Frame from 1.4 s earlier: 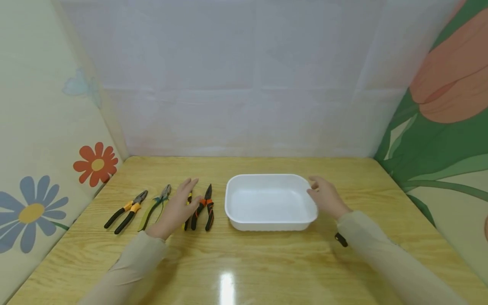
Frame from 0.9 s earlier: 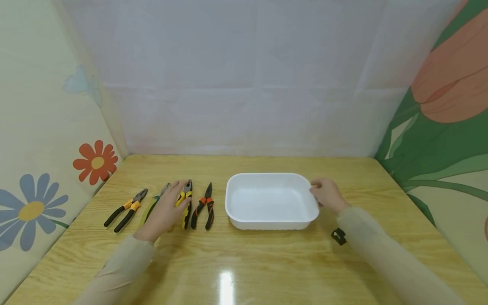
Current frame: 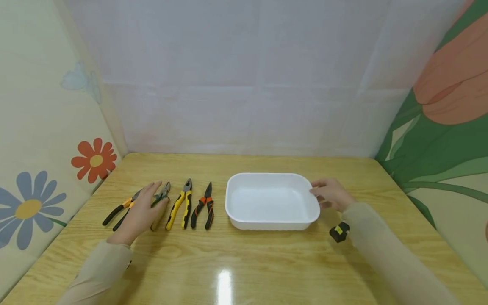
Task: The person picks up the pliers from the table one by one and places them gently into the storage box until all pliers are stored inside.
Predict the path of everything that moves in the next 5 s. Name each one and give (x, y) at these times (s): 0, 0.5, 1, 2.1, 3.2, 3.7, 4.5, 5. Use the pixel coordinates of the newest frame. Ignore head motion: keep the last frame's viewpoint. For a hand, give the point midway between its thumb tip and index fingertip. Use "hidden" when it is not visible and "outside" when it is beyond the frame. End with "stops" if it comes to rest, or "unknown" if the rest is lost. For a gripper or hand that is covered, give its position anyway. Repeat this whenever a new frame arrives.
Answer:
left hand: (167, 191) (153, 190) (147, 194) (137, 202) (136, 205) (137, 207) (132, 205) (131, 206)

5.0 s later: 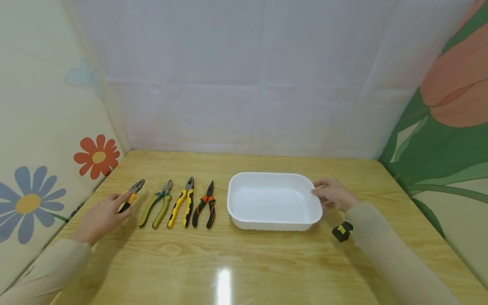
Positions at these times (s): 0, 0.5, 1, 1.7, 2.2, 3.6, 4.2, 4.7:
orange and black handled pliers: (130, 198) (137, 197) (145, 197) (153, 195) (160, 196) (186, 195) (199, 196) (206, 195)
left hand: (133, 204) (141, 201) (149, 202) (156, 198) (163, 199) (190, 199) (202, 200) (211, 199)

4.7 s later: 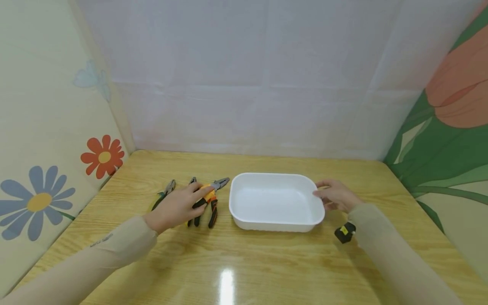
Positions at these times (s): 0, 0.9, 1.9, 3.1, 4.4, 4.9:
orange and black handled pliers: (208, 194) (224, 192) (240, 192) (260, 191) (276, 192) (282, 193)
left hand: (212, 198) (229, 198) (245, 197) (266, 195) (282, 197) (287, 197)

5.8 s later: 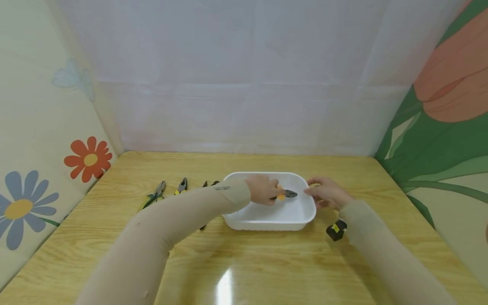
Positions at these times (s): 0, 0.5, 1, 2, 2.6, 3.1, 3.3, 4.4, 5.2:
left hand: (284, 199) (285, 201) (284, 204) (273, 191) (264, 191) (256, 190) (253, 189) (230, 190) (212, 192)

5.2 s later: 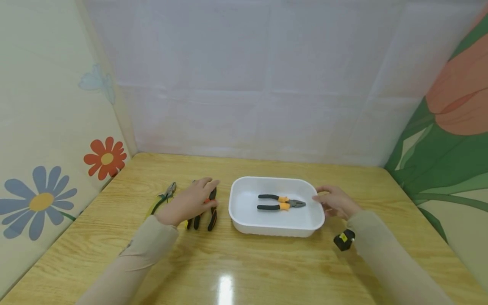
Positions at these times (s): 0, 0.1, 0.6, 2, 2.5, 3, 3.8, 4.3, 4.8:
olive green handled pliers: (163, 200) (163, 200) (163, 200) (163, 200) (166, 203) (164, 203) (161, 198) (161, 194) (160, 189)
left hand: (221, 194) (218, 194) (208, 194) (175, 199) (170, 204) (173, 207) (173, 202) (173, 199) (169, 194)

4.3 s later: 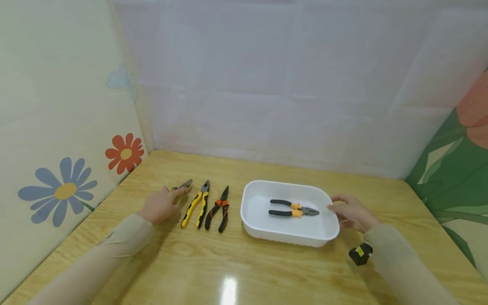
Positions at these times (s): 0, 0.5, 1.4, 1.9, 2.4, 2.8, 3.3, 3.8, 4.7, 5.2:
olive green handled pliers: (175, 191) (175, 186) (201, 187) (217, 191) (227, 194) (234, 195) (244, 195) (253, 197) (275, 200) (284, 204)
left hand: (185, 197) (182, 192) (207, 196) (224, 201) (235, 205) (242, 206) (252, 204) (259, 205) (281, 209) (293, 215)

